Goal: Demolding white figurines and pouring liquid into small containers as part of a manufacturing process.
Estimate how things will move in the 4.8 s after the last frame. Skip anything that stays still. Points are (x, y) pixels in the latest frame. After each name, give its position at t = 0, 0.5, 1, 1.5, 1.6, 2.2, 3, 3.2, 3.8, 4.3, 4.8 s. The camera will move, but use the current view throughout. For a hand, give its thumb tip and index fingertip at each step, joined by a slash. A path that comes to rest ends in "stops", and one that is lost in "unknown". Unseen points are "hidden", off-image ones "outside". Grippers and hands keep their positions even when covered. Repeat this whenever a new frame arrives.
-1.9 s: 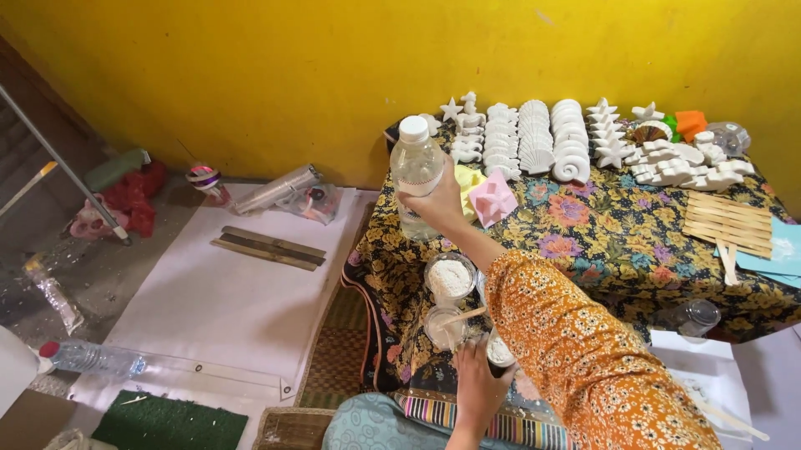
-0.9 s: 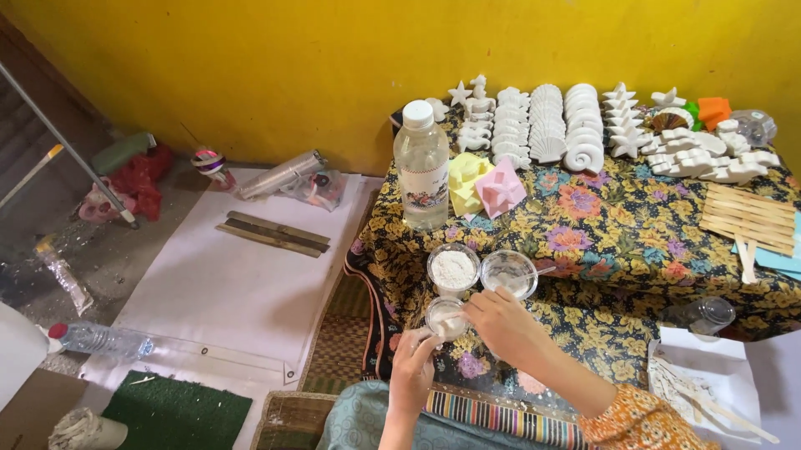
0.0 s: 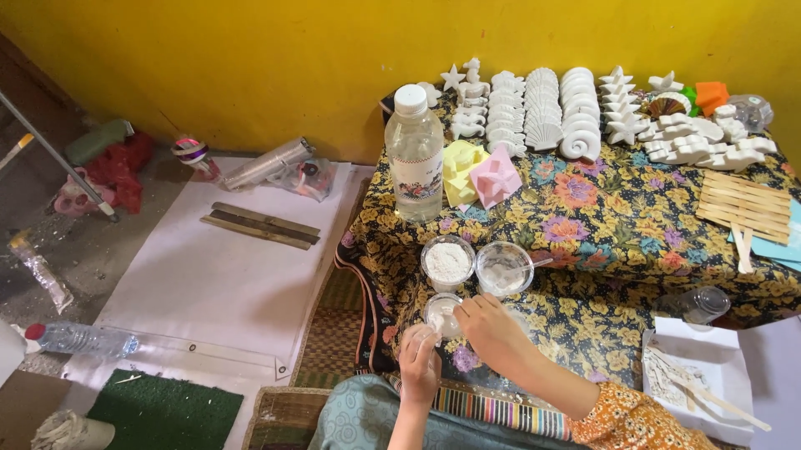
clear plastic bottle with white label: (416, 160) (416, 160) (416, 160) (416, 160) (416, 160) (416, 160) (416, 160) (416, 160) (416, 160) (430, 152) (621, 334)
white bottle cap: (411, 99) (411, 99) (411, 99) (411, 99) (411, 99) (411, 99) (411, 99) (411, 99) (411, 99) (436, 82) (658, 282)
wooden stirring stick: (449, 315) (448, 313) (451, 300) (443, 299) (447, 296) (445, 295) (448, 300) (454, 309) (470, 307) stops
small plastic spoon: (432, 325) (431, 323) (427, 295) (424, 296) (425, 296) (422, 294) (421, 294) (418, 290) (419, 290) (425, 298) (425, 298)
left hand: (438, 343)/(441, 333) (432, 336)/(436, 325) (429, 296)/(429, 292) (426, 294)/(425, 291) (426, 295)/(426, 290) (418, 287)/(426, 288) (419, 287)/(426, 291) (417, 287)/(420, 284) (436, 302)/(410, 278) (417, 333)/(389, 309) (517, 372)/(504, 333)
right hand: (469, 325)/(460, 313) (468, 321)/(459, 308) (472, 314)/(463, 303) (463, 314)/(459, 310) (476, 307)/(463, 301) (468, 294)/(462, 300) (473, 296)/(464, 297) (483, 312)/(467, 302) (427, 219)/(474, 148) (406, 168)/(442, 105) (590, 366)/(630, 290)

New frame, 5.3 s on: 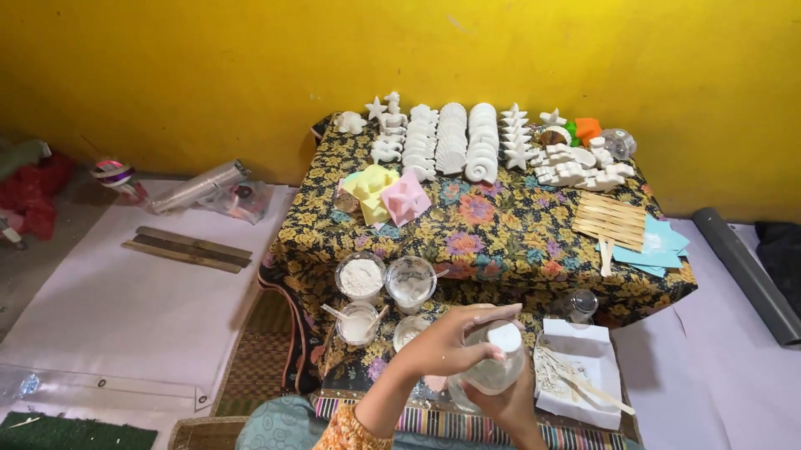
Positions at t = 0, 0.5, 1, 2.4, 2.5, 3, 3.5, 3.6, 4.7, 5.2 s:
clear plastic bottle with white label: (488, 369) (493, 376) (499, 376) (487, 385) (487, 385) (486, 384) (485, 386) (485, 386) (477, 378) (472, 382)
white bottle cap: (503, 339) (492, 340) (377, 386) (376, 372) (376, 371) (379, 369) (381, 376) (383, 379) (423, 328) (431, 332)
left hand: (489, 353)/(518, 308) (504, 353)/(509, 320) (372, 384)/(388, 368) (387, 375)/(383, 364) (387, 376)/(383, 364) (378, 372)/(390, 361) (377, 375)/(393, 369) (380, 377)/(395, 371) (437, 343)/(422, 315) (428, 346)/(445, 316)
right hand: (466, 385)/(497, 332) (453, 390)/(496, 333) (482, 402)/(493, 329) (487, 418)/(480, 352) (487, 418)/(478, 351) (481, 416)/(476, 347) (482, 418)/(475, 351) (484, 419)/(477, 351) (467, 410)/(468, 336) (463, 413)/(469, 331)

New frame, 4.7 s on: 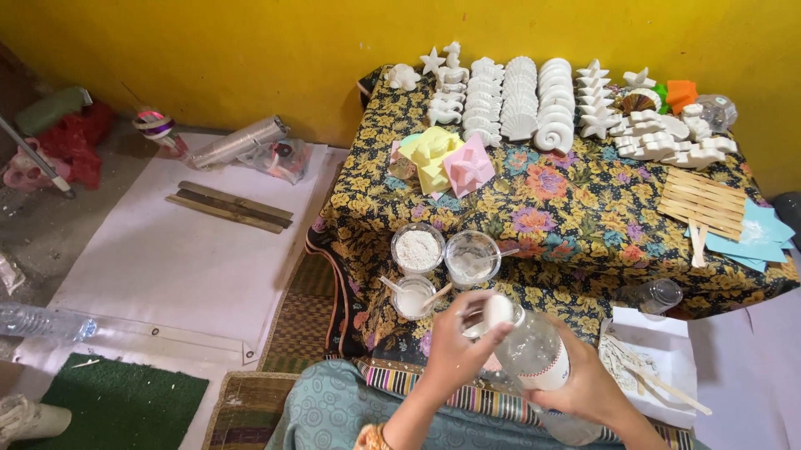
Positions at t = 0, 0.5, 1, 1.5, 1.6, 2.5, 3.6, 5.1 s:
clear plastic bottle with white label: (541, 365) (533, 369) (529, 371) (530, 370) (530, 371) (531, 366) (386, 139) (377, 140)
white bottle cap: (498, 311) (515, 318) (440, 304) (432, 329) (430, 328) (499, 308) (384, 72) (369, 76)
yellow silicone shell mold: (432, 166) (432, 166) (432, 166) (432, 166) (432, 166) (432, 166) (432, 166) (446, 155)
pink silicone star mold: (468, 166) (468, 166) (468, 166) (468, 166) (468, 166) (468, 166) (468, 166) (468, 147)
left hand: (513, 329)/(495, 296) (508, 333)/(528, 302) (448, 304)/(446, 291) (428, 333)/(436, 317) (426, 332)/(434, 317) (508, 330)/(508, 298) (371, 300)/(371, 284) (439, 173)/(436, 171)
right hand: (528, 396)/(534, 320) (524, 399)/(536, 316) (529, 408)/(534, 330) (536, 411)/(532, 338) (534, 410)/(530, 339) (519, 398)/(526, 321) (363, 152)/(397, 92) (451, 147)/(462, 134)

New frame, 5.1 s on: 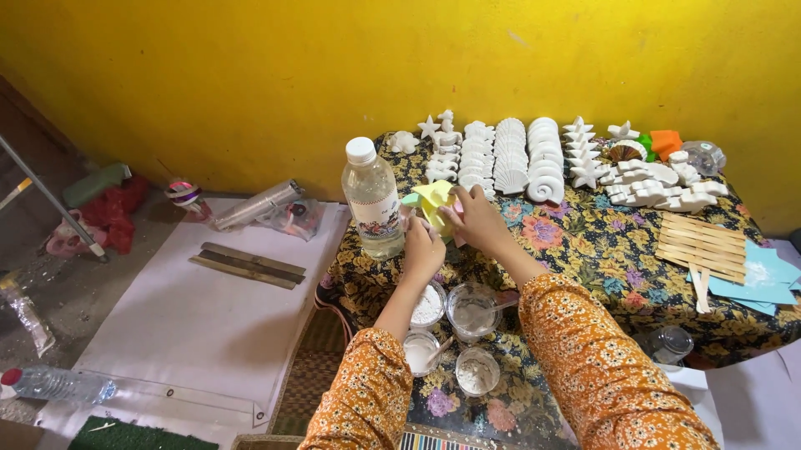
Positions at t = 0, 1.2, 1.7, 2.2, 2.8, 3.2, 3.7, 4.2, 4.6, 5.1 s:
yellow silicone shell mold: (437, 215) (429, 235) (543, 350) (555, 391) (551, 379) stops
pink silicone star mold: (458, 205) (461, 201) (451, 223) stops
small clear cup of plaster: (477, 371) (477, 371) (477, 371) (477, 371) (475, 379) (477, 380) (479, 381) (481, 383) (480, 385) (486, 391)
small plastic spoon: (394, 343) (394, 343) (394, 343) (394, 343) (394, 343) (394, 343) (445, 355) (498, 368) (491, 396) (500, 393)
left hand: (432, 232)/(430, 230) (423, 263)/(412, 246) (520, 355)/(527, 351) (533, 420)/(534, 419) (496, 421)/(467, 384) (486, 393)/(467, 365) (493, 397)/(472, 366) (497, 408)/(470, 361) (491, 409)/(472, 365) (499, 416)/(483, 370)
right hand: (442, 207)/(452, 194) (450, 201)/(449, 183) (579, 401)/(555, 348) (558, 424)/(547, 406) (464, 388)/(468, 349) (419, 351)/(428, 323) (390, 348)/(401, 341) (498, 367)/(509, 369) (503, 409)/(495, 397) (513, 393)/(505, 383)

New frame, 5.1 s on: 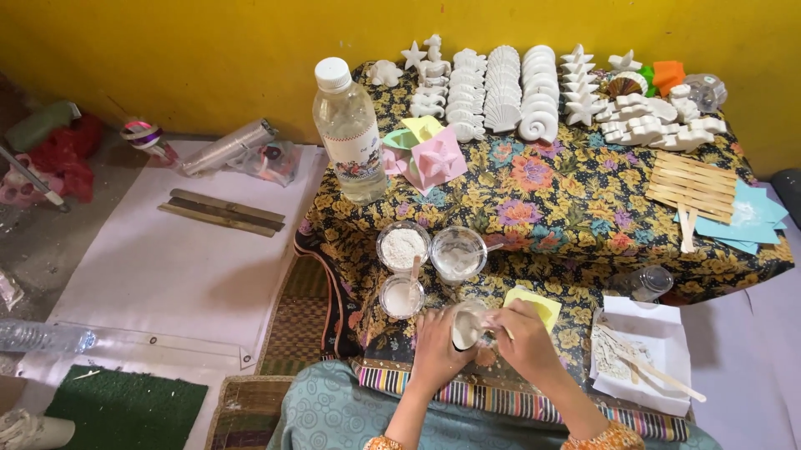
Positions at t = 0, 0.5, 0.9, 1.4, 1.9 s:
small clear cup of plaster: (468, 326) (475, 329) (485, 331) stops
left hand: (480, 348)/(466, 307) (491, 349)/(474, 310) (501, 360)/(469, 313) (492, 359)/(478, 317) (497, 363)/(474, 310)
right hand: (495, 327)/(488, 318) (497, 331)/(492, 331) (502, 338)/(511, 341) (491, 338)/(496, 341) (499, 347)/(495, 345)

